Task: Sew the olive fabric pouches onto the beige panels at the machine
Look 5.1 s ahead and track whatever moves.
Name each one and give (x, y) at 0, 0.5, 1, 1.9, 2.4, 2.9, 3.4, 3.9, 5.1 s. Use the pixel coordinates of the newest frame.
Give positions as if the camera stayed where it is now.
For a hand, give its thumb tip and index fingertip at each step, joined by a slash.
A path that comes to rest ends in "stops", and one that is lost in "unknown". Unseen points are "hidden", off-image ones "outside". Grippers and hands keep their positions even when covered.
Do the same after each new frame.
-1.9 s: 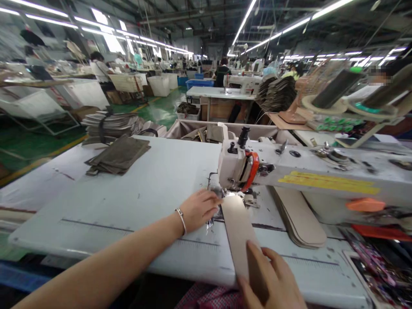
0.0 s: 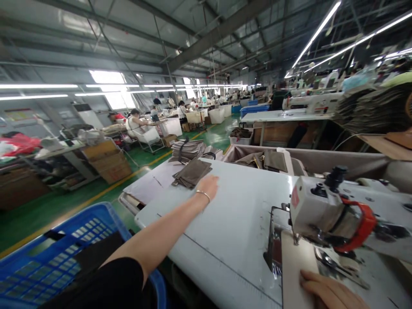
beige rounded panel: hidden (302, 307) outside outside outside outside outside outside (317, 307)
olive fabric pouch: (193, 172) (200, 169) (219, 241) (266, 290) (271, 290) (276, 273) (276, 281) (272, 287) (275, 269)
left hand: (224, 192)/(225, 186) (204, 181)/(204, 181) (238, 212)/(234, 207) (290, 242)/(293, 247) (290, 236)/(290, 239) outside outside (297, 274)/(299, 250) outside

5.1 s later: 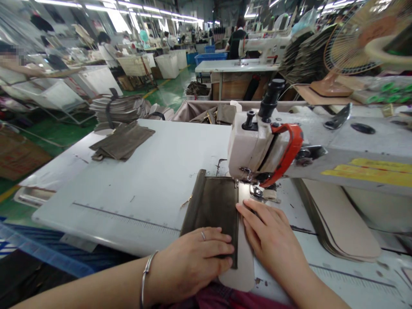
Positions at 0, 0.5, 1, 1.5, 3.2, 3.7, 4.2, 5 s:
beige rounded panel: (245, 232) (242, 213) (243, 194) (243, 188) hidden hidden hidden hidden
olive fabric pouch: (214, 216) (215, 199) (216, 182) (215, 170) hidden hidden hidden hidden
beige rounded panel: (339, 216) (339, 216) (339, 216) (339, 216) hidden hidden (238, 248) (234, 242)
left hand: (224, 273)/(236, 267) (226, 251)/(240, 246) (230, 226)/(239, 222) (233, 206)/(238, 204) unknown

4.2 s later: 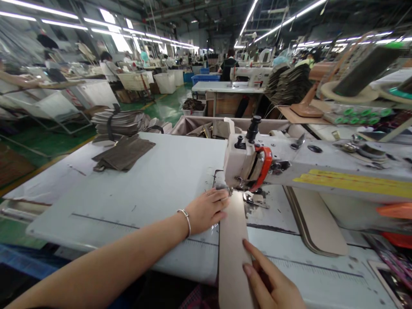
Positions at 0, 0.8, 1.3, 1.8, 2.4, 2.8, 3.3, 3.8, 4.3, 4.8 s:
beige rounded panel: (234, 251) (231, 246) (231, 245) (231, 244) (233, 245) (239, 249) (241, 247) (241, 247) (241, 243) (240, 244)
olive fabric pouch: (126, 152) (126, 152) (126, 151) (136, 145) (184, 221) (205, 246) (209, 239) (209, 238) (212, 232) (211, 229)
left hand: (228, 215)/(232, 204) (231, 219)/(234, 202) (136, 162)/(132, 158) (139, 156)/(137, 158) (204, 195)/(202, 185) (225, 199)/(227, 200) (228, 194)/(227, 197) (229, 192)/(227, 196) (229, 239)/(232, 227) (216, 285)/(229, 276)
right hand: (249, 268)/(246, 245) (245, 259)/(241, 239) unknown

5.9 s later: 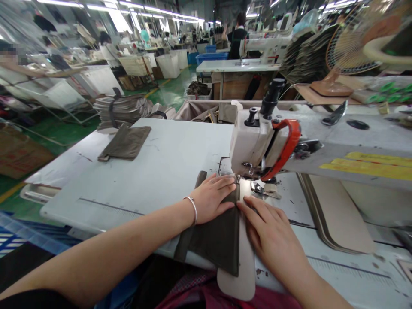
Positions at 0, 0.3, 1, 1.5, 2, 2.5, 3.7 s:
beige rounded panel: (245, 236) (245, 231) (246, 230) (246, 229) (245, 215) (245, 198) (242, 183)
olive fabric pouch: (214, 225) (214, 222) (215, 212) (214, 216) (215, 203) (216, 184) (217, 158)
left hand: (235, 204)/(238, 187) (232, 222)/(237, 205) (229, 265)/(234, 257) (230, 270)/(236, 268) (230, 253)/(237, 251) (232, 227)/(237, 225) (233, 187)/(238, 185)
right hand: (252, 221)/(240, 203) (252, 221)/(240, 204) (249, 267)/(248, 274) (251, 243)/(241, 227) (252, 241)/(240, 227) (253, 233)/(241, 221) (246, 201)/(240, 187)

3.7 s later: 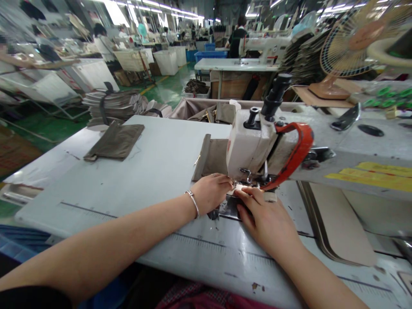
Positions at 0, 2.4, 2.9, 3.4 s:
beige rounded panel: (339, 219) (235, 243) (237, 224) (238, 234)
olive fabric pouch: (117, 141) (117, 141) (110, 139) (132, 161)
left hand: (229, 192)/(234, 190) (228, 215)/(237, 199) (136, 150)/(132, 145) (146, 173)/(150, 173)

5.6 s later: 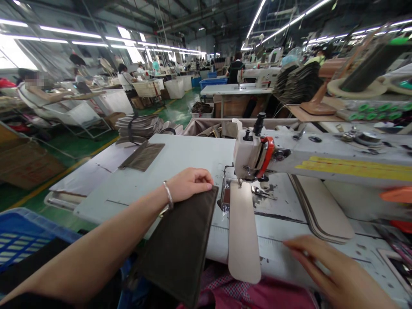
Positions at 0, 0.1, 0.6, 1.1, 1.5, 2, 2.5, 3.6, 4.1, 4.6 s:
beige rounded panel: (243, 227) (244, 228) (251, 229) (251, 228) (251, 225) (251, 227) (250, 226) (249, 210) (246, 196) (247, 191)
olive fabric pouch: (179, 240) (207, 234) (225, 216) (226, 214) (227, 210) (228, 214) (226, 211) (226, 194) (225, 182) (226, 178)
left hand: (212, 185)/(212, 187) (227, 191)/(227, 193) (237, 188)/(237, 190) (236, 184)/(236, 186) (234, 259)/(244, 246) (236, 214)/(241, 203) (236, 203)/(240, 191) (236, 239)/(245, 234) (237, 223)/(245, 220) (239, 219)/(245, 216)

